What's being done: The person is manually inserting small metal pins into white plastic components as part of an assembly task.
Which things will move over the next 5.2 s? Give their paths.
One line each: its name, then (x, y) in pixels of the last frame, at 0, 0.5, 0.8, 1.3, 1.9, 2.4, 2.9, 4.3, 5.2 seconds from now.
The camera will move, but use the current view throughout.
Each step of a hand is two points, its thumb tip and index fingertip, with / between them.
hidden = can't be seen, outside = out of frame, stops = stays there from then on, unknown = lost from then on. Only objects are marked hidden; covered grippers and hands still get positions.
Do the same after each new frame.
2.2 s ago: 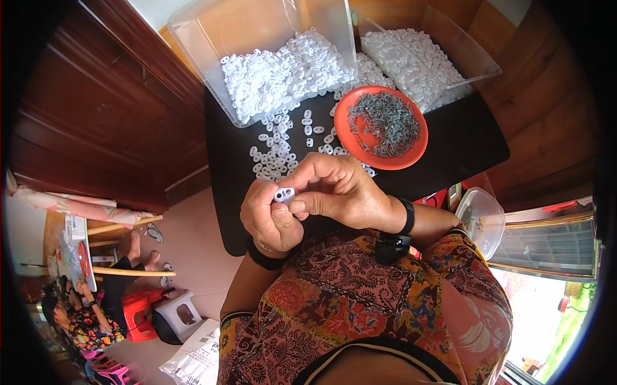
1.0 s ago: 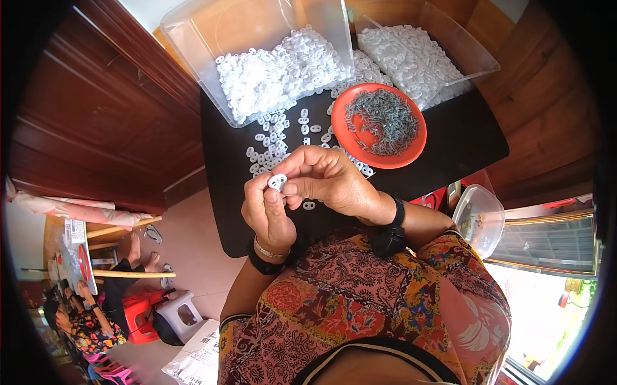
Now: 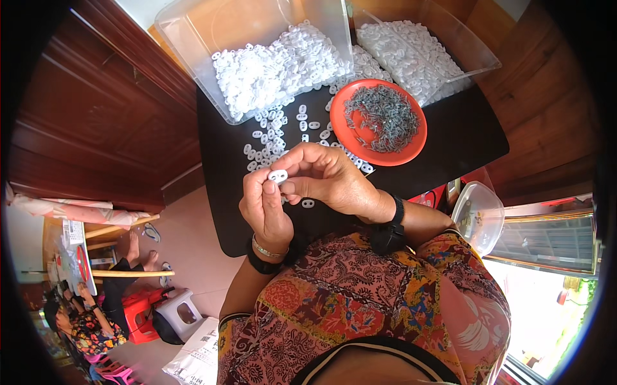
white plastic cord lock: (278, 176) (281, 177) (280, 177) (282, 181) (284, 186) (285, 183) (286, 184) stops
left hand: (268, 183)/(276, 172) (274, 181)/(278, 176) (273, 181)/(279, 181) (280, 184)/(282, 188) (272, 178)/(285, 188) (269, 179)/(282, 186) (269, 176)/(283, 189) (277, 179)/(287, 193) (277, 180)/(286, 194)
right hand: (287, 188)/(276, 173) (290, 184)/(276, 173) (290, 182)/(282, 175) (292, 187)/(293, 187) (289, 198)/(279, 183) (292, 194)/(285, 180) stops

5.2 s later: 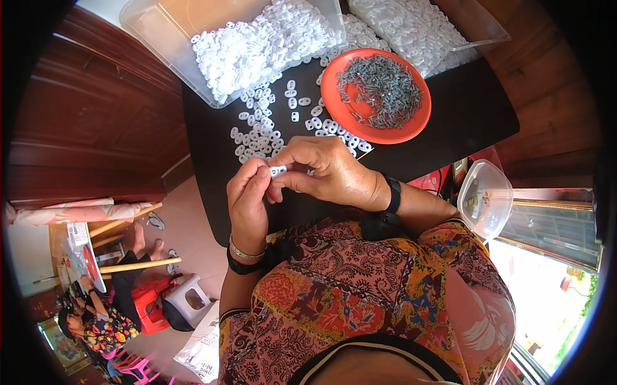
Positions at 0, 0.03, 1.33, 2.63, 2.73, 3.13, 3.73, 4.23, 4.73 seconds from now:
white plastic cord lock: (278, 171) (278, 171) outside hidden hidden hidden hidden hidden hidden
small white plastic insert: (295, 116) (295, 116) (295, 116) (295, 116) (295, 116) (296, 112) (244, 123) (248, 119) (265, 128)
left hand: (263, 165)/(275, 180) (262, 165)/(274, 179) (202, 115)/(215, 125) (208, 115)/(218, 123) (208, 116)/(217, 124) (212, 114)/(222, 123) (241, 115)/(263, 123) (245, 114)/(255, 123) (259, 125)/(268, 138)
right hand: (278, 185)/(274, 166) (278, 184)/(273, 166) outside (294, 93)/(290, 90) (301, 99)/(297, 96) (299, 107)/(300, 105) (257, 120)/(255, 113) (259, 117)/(259, 110) (284, 101)/(280, 98)

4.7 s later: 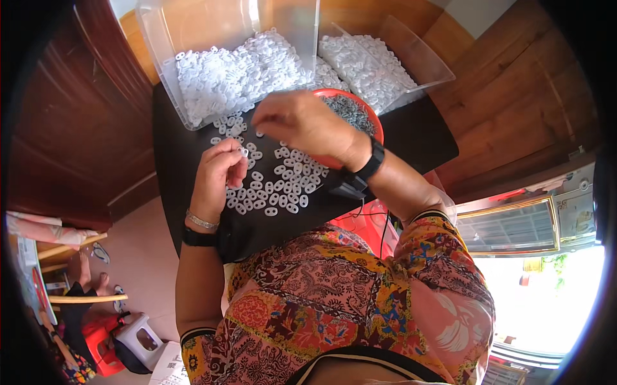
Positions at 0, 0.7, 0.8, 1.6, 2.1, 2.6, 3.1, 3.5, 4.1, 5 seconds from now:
small white plastic insert: (243, 152) (231, 147) (233, 148) (231, 148) (232, 149) (233, 148) (235, 148) (238, 151) (242, 154) (245, 153)
small metal spring pin: hidden hidden hidden hidden hidden hidden (268, 132) (235, 144) (240, 147) (243, 148)
left hand: (236, 149)/(242, 163) (222, 145)/(231, 157) (223, 146)/(231, 157) (224, 147)/(231, 155) (224, 148)/(230, 158) (224, 147)/(231, 157) (231, 148)/(236, 159) (233, 152)/(238, 162) (236, 153)/(237, 166) (242, 153)/(239, 164)
right hand: (265, 128)/(261, 125) (335, 119)/(335, 116) (338, 115)/(338, 113) (329, 141)/(323, 138) (322, 133)/(319, 132) (315, 135)/(313, 133) (275, 134)/(269, 132) (240, 140)/(240, 140) (246, 144)/(247, 144) (250, 142)/(252, 143)

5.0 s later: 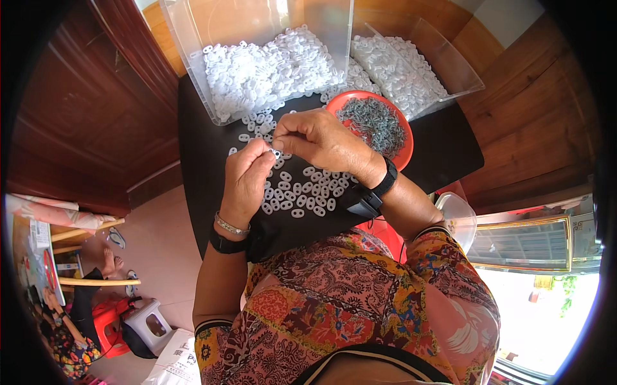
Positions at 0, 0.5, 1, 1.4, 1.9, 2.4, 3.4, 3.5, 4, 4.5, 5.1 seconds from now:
small white plastic insert: (275, 153) (272, 152) (273, 151) (273, 152) (270, 151) (269, 153) (244, 142) (244, 143) (259, 149) (264, 151) (265, 153)
small metal spring pin: (273, 148) (267, 145) (270, 145) (269, 145) (268, 145) (267, 148) (243, 138) (243, 139) hidden hidden hidden
left hand: (272, 153)/(268, 164) (270, 150)/(271, 162) (272, 151)/(271, 163) (271, 151)/(272, 164) (266, 149)/(269, 163) (263, 149)/(267, 160) (237, 141)/(245, 150) (236, 143)/(245, 150) (252, 148)/(258, 158) (260, 150)/(263, 161) (260, 151)/(263, 162)
right hand: (280, 143)/(283, 143) (272, 145)/(281, 144) (274, 145)/(283, 145) (275, 147)/(284, 147) (276, 143)/(277, 142) (273, 146)/(278, 145) (267, 148)/(258, 144) (271, 145)/(261, 142) (276, 134)/(267, 132) (275, 139)/(266, 133) (274, 140)/(267, 134)

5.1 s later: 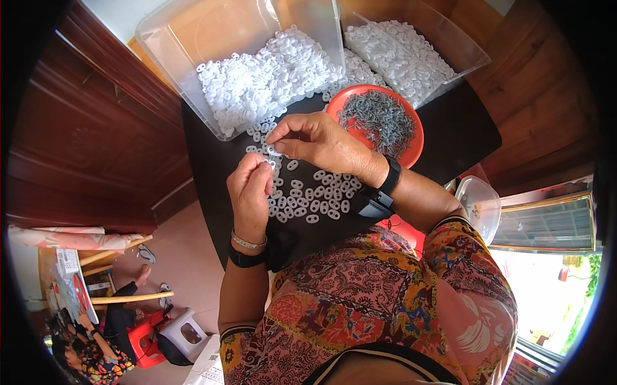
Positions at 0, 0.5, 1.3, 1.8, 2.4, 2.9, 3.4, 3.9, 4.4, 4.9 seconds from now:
right hand: (277, 150)/(270, 145) (277, 154)/(271, 149) (275, 167)/(262, 149) (273, 170)/(259, 155) (275, 169)/(261, 149) (277, 173)/(261, 153) (275, 174)/(263, 154) (273, 174)/(266, 155) stops

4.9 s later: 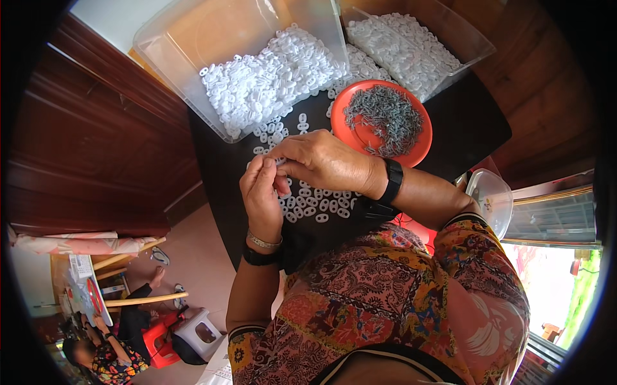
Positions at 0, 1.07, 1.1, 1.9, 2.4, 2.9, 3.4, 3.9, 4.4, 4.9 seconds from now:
small white plastic piece: hidden hidden hidden hidden hidden hidden hidden (283, 126) (275, 150) (280, 159)
left hand: (268, 157)/(283, 167) (264, 164)/(280, 177) (263, 164)/(280, 176) (265, 160)/(278, 164) (267, 158)/(279, 164) (256, 157)/(267, 169) (247, 153)/(258, 161) (251, 150)/(262, 159) (266, 151)/(279, 160) (271, 154)/(282, 158)
right hand: (284, 174)/(274, 160) (279, 166)/(275, 159) (278, 164)/(274, 156) (281, 171)/(272, 154) (282, 170)/(274, 157) (355, 57)/(346, 43) (316, 102)/(311, 94) (288, 130)/(291, 123) (286, 149)/(283, 144) (292, 161)/(285, 155)

